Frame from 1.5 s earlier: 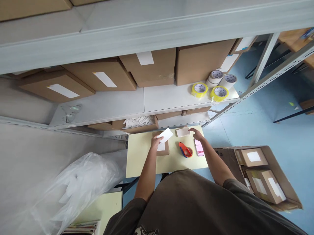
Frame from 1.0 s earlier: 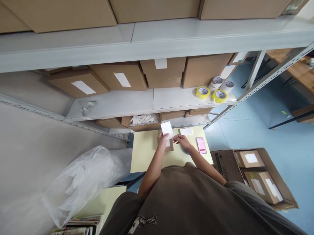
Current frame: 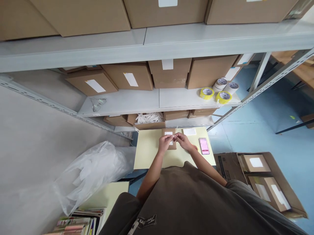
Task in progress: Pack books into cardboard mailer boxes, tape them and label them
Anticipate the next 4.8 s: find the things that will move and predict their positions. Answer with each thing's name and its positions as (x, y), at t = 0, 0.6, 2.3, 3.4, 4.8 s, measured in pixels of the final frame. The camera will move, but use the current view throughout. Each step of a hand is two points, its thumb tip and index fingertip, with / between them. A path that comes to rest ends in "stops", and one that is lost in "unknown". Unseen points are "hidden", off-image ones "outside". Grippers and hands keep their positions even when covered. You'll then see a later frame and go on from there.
white shipping label: (175, 134) (182, 135) (130, 144) (171, 141) (170, 140)
left hand: (174, 136)/(173, 136) (182, 136)/(180, 138) (130, 143)/(133, 143) (169, 144)/(169, 146) (172, 146)/(170, 139)
right hand: (174, 137)/(174, 139) (181, 136)/(182, 138) (144, 121)/(145, 124) (173, 145)/(174, 146) (175, 146)/(172, 140)

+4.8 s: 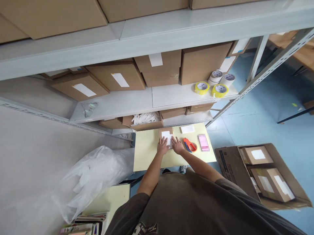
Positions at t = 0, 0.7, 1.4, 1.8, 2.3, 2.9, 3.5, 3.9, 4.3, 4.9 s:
small cardboard mailer box: (166, 138) (159, 137) (166, 137) (177, 129) (235, 140) (260, 151) (254, 158) stops
white shipping label: (168, 139) (153, 139) hidden hidden hidden hidden hidden hidden hidden hidden
left hand: (170, 145)/(168, 138) (154, 144)/(153, 139) (162, 147)/(161, 140) (174, 141)/(171, 131) (236, 151)/(237, 141) (277, 158)/(274, 148) (263, 141)/(260, 134) (231, 131)/(229, 125) (181, 130)/(179, 124) (179, 143)/(178, 139)
right hand: (173, 146)/(170, 140) (167, 145)/(169, 141) unknown

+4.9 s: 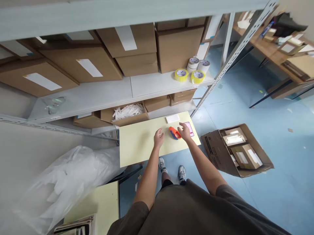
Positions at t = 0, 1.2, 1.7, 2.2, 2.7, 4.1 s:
orange and blue tape dispenser: (175, 133) (168, 125) (160, 127) (153, 128) (162, 108) (164, 83)
left hand: (164, 132)/(163, 128) (157, 120)/(158, 118) (149, 123)/(151, 122) (136, 122)/(141, 117) (135, 108)/(132, 100) (139, 120)/(136, 114)
right hand: (177, 127)/(177, 123) (170, 131)/(171, 127) (164, 132)/(164, 129) (157, 133)/(159, 130) (166, 112)/(165, 106) (159, 106)/(157, 103)

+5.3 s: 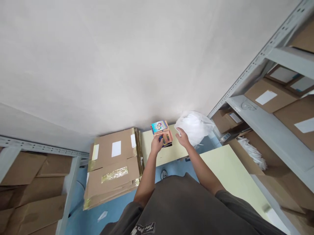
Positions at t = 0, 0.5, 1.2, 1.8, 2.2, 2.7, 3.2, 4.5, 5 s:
small peach-colored book: (164, 138) (160, 138) (177, 130) (246, 163) (278, 178) (283, 175) (294, 179) (279, 181) (239, 165)
left hand: (162, 139)/(163, 134) (158, 139)/(154, 138) (175, 137)/(173, 132) (238, 158)/(235, 155) (267, 172)/(264, 167) (278, 179)/(279, 175) (288, 172)/(287, 169) (266, 175)/(267, 169) (236, 164)/(235, 163)
right hand: (176, 134)/(175, 128) (165, 141)/(163, 134) (180, 135)/(180, 133) (253, 169)/(248, 166) (289, 189)/(283, 185) (276, 178)/(279, 175) (292, 187)/(294, 184) (284, 194)/(285, 190) (238, 171)/(239, 172)

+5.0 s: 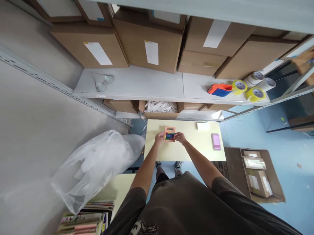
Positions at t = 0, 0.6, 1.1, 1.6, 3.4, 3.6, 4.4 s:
orange and blue tape dispenser: (220, 90) (220, 90) (220, 90) (220, 90) (217, 89) (217, 93) (207, 142)
small peach-colored book: (170, 134) (166, 135) (157, 128) stops
left hand: (168, 136)/(167, 133) (162, 142)/(165, 136) (152, 135)/(154, 129) (161, 136)/(161, 130) (193, 121)/(191, 116) (189, 123)/(188, 117) (186, 140)/(187, 136)
right hand: (173, 137)/(174, 135) (163, 128)/(163, 127) (167, 129)/(167, 127) (180, 131)/(177, 128) (215, 94)/(214, 90) (215, 97)/(215, 92) (208, 146)/(205, 142)

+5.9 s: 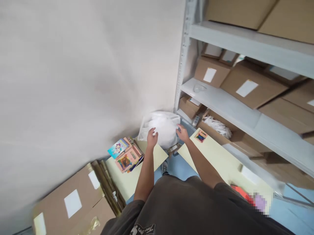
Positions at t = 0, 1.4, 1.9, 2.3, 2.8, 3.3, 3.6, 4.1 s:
white foam wrapping sheet: hidden (157, 123) (190, 137) (216, 152) (212, 157) (208, 156) (207, 158) (209, 159)
left hand: (157, 132)/(156, 128) (156, 121)/(157, 122) (194, 133)/(194, 132) (216, 144)/(211, 143) (210, 150)/(207, 150) (197, 158)/(196, 158) (199, 161)/(204, 157) (202, 160)/(206, 154)
right hand: (176, 129)/(175, 124) (161, 121)/(164, 113) (194, 135)/(191, 129) (226, 153)/(227, 154) (226, 160)/(227, 160) (218, 157)/(219, 152) (207, 166)/(209, 160) (208, 167)/(211, 161)

